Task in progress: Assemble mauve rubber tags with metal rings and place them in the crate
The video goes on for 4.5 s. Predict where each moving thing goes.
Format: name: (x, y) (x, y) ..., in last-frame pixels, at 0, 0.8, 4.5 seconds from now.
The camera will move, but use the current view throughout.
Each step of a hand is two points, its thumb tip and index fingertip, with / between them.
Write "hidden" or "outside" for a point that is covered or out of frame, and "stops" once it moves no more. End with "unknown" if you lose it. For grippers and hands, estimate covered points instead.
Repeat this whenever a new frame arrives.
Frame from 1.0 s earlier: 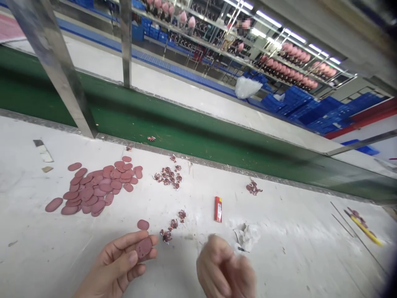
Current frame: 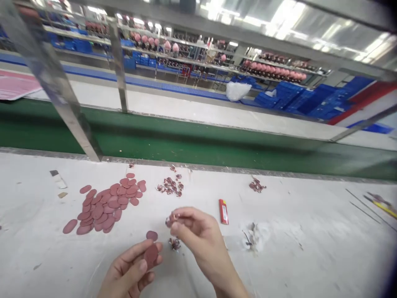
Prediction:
mauve oval rubber tag: (150, 255) (182, 274) hidden
mauve oval rubber tag: (152, 236) (152, 236) (173, 277)
metal ring with mauve loop: (171, 220) (190, 269) hidden
left hand: (152, 257)/(152, 241) (184, 275)/(177, 282) (180, 279)/(174, 257)
right hand: (171, 216)/(171, 212) (185, 273)/(183, 267) (257, 262)/(225, 255)

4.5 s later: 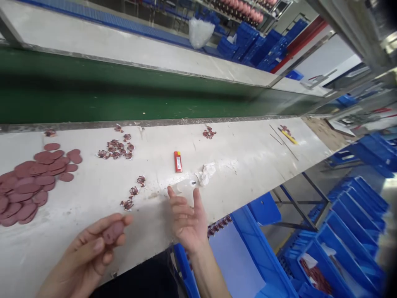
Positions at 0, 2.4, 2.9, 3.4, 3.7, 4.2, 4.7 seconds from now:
translucent glue bottle: (182, 187) hidden hidden (179, 232) (186, 187) stops
mauve oval rubber tag: (113, 233) (119, 238) (118, 239) (117, 238) (108, 238) (90, 249) (81, 241)
left hand: (109, 236)/(113, 215) (116, 239)/(130, 224) (116, 240)/(127, 226) (114, 238)/(126, 224) (107, 236)/(118, 221) (91, 248)/(109, 228) (78, 239)/(95, 224)

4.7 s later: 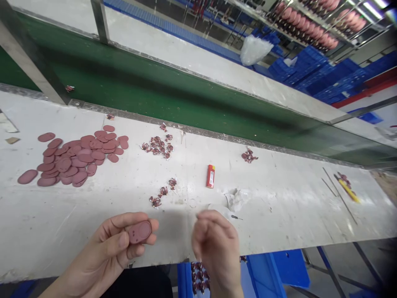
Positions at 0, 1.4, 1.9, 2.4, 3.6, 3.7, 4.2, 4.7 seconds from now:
mauve oval rubber tag: (139, 232) (121, 214) (107, 210) (89, 205) (155, 234) (156, 232) (156, 228) (155, 227)
metal ring with mauve loop: (70, 88) (70, 88) (88, 114) (105, 140) (174, 237) (175, 236) (173, 230) (172, 228)
left hand: (137, 229)/(144, 217) (116, 212)/(122, 203) unknown
right hand: (212, 217)/(195, 210) (180, 183)/(177, 181) (107, 95)/(111, 93) (114, 140)/(119, 141) (159, 232)/(153, 233) (161, 232)/(154, 235) (161, 228)/(155, 236) (160, 227)/(156, 235)

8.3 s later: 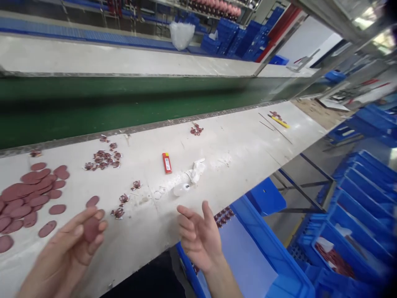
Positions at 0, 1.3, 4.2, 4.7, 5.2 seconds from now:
translucent glue bottle: (181, 190) (138, 221) hidden hidden hidden
mauve oval rubber tag: (91, 228) (106, 237) (99, 251) stops
left hand: (89, 222)/(94, 214) (104, 240)/(111, 221) (91, 258)/(105, 238) stops
right hand: (203, 202)/(181, 210) (139, 206)/(121, 220) unknown

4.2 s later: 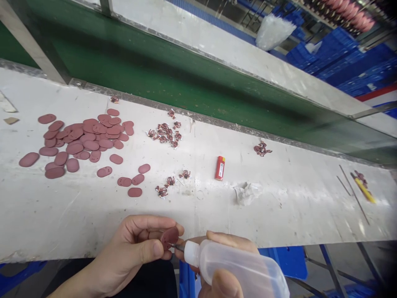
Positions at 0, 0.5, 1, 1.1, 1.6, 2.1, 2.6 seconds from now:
translucent glue bottle: hidden hidden hidden (254, 229) (247, 206) stops
mauve oval rubber tag: (169, 238) (168, 235) (168, 235) (166, 234) (140, 216) (146, 217) (163, 230)
metal ring with mauve loop: (185, 175) (185, 175) (185, 175) (185, 175) (185, 175) (187, 184) (174, 230)
left hand: (163, 242)/(171, 223) (164, 240)/(169, 221) (163, 239)/(169, 221) (162, 235)/(168, 218) (137, 213)/(141, 202) (146, 217)/(146, 203) (160, 237)/(157, 215)

